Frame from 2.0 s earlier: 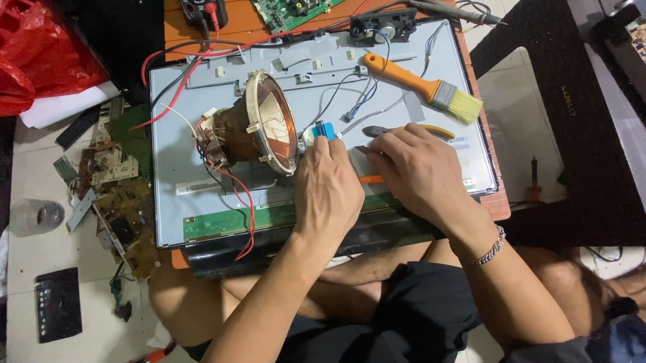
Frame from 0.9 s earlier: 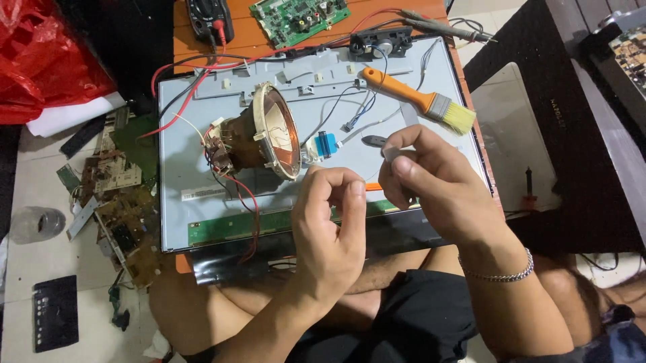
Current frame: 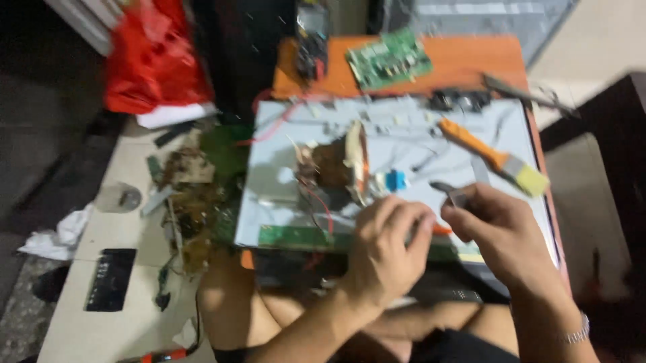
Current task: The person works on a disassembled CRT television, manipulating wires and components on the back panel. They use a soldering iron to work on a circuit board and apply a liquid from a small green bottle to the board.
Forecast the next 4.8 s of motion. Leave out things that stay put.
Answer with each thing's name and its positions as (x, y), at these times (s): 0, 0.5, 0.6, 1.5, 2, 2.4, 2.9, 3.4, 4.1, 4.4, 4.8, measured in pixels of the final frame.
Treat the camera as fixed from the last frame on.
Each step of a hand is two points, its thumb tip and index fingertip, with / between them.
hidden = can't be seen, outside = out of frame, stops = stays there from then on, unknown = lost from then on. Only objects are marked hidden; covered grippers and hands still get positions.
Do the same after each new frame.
flat silver cutter blade: (460, 198) (449, 190) (451, 189) (416, 210) (413, 207) (413, 199) (429, 203) (432, 204) (413, 192) (417, 191) (431, 204)
left hand: (429, 214)/(427, 215) (419, 205)/(419, 208) (415, 208)/(415, 203) (406, 202)/(403, 208) (405, 203)/(399, 204) (403, 203)/(399, 206) (404, 203)/(401, 205) (411, 211)/(410, 206) (405, 220)/(403, 219) (407, 213)/(406, 215) (414, 215)/(410, 211)
right hand: (447, 212)/(453, 220) (437, 201)/(453, 218) (437, 201)/(444, 203) (427, 203)/(427, 203) (424, 198)/(419, 197) (429, 194)/(426, 191) (445, 191)/(437, 185) (444, 192)/(438, 187) (424, 180)/(428, 183) (429, 187)/(438, 186) (434, 192)/(436, 190)

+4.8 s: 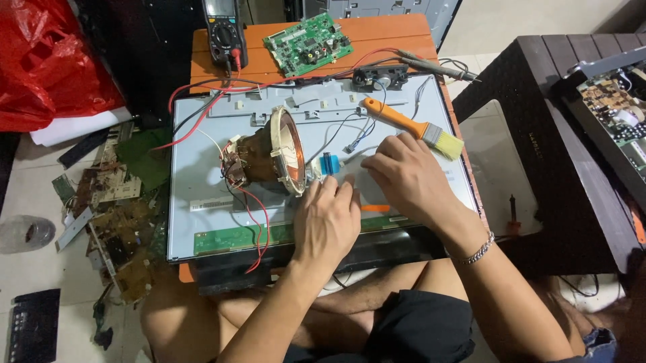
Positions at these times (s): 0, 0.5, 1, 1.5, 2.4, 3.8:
copper CRT deflection yoke: (264, 156) (264, 156) (264, 156) (264, 156) (264, 156) outside
flat silver cutter blade: (367, 182) (364, 186) (358, 184) (372, 181) (356, 183) (394, 183)
left hand: (353, 195)/(350, 191) (351, 201)/(351, 180) (349, 199)/(349, 181) (352, 194)/(346, 200) (354, 190)/(344, 168) (135, 288)/(134, 282)
right hand: (369, 169)/(370, 167) (370, 175)/(366, 169) (361, 173)/(361, 166) (373, 168)/(373, 166) (360, 179)/(364, 175) outside

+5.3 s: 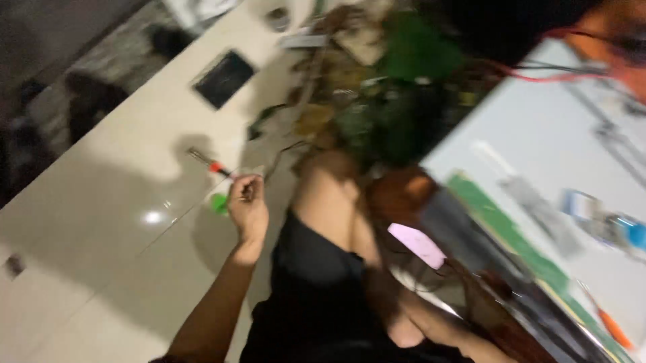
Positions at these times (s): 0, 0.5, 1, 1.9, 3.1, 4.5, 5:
orange and black soldering iron: (215, 167) (191, 200) (187, 161) hidden outside outside outside
left hand: (258, 180)/(258, 178) (204, 201)/(202, 207) (201, 170)/(204, 167) (553, 55)/(544, 60) (525, 243)/(523, 241) (525, 240)/(526, 242) (507, 247)/(512, 248)

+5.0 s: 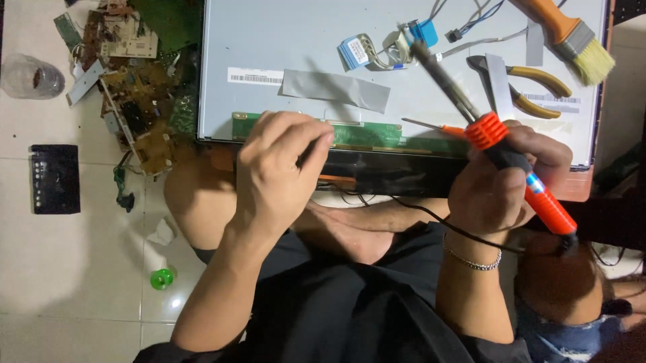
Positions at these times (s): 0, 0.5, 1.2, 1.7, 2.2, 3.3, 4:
orange and black soldering iron: (490, 135) (486, 167) (463, 173) stops
right hand: (517, 177)/(512, 143) (521, 178)/(512, 164) (495, 180)/(480, 171) (490, 181)/(485, 168) stops

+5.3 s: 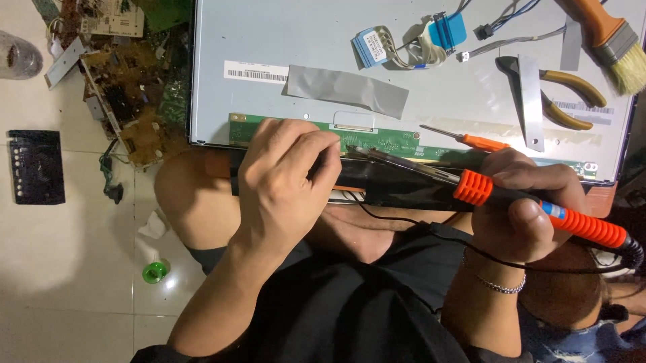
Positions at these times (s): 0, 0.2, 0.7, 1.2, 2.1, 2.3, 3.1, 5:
left hand: (328, 132)/(331, 142) (329, 133)/(331, 142) (328, 133)/(333, 141) (328, 132)/(331, 142) (328, 131)/(332, 141) (327, 132)/(332, 140) (328, 132)/(332, 140) (159, 275)/(150, 277)

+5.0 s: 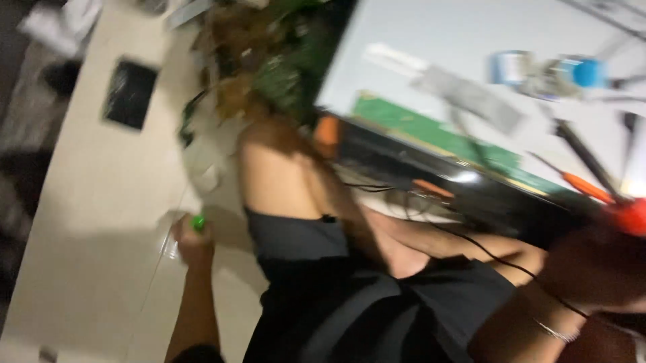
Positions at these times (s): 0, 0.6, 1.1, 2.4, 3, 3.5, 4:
orange and black soldering iron: hidden (588, 201) (558, 200) (596, 225) stops
small green solder spool: (198, 223) (498, 216) (452, 213) (433, 157) stops
left hand: (202, 219)/(194, 218) (490, 226)/(507, 183) (472, 234)/(475, 189) (446, 137)/(439, 148) stops

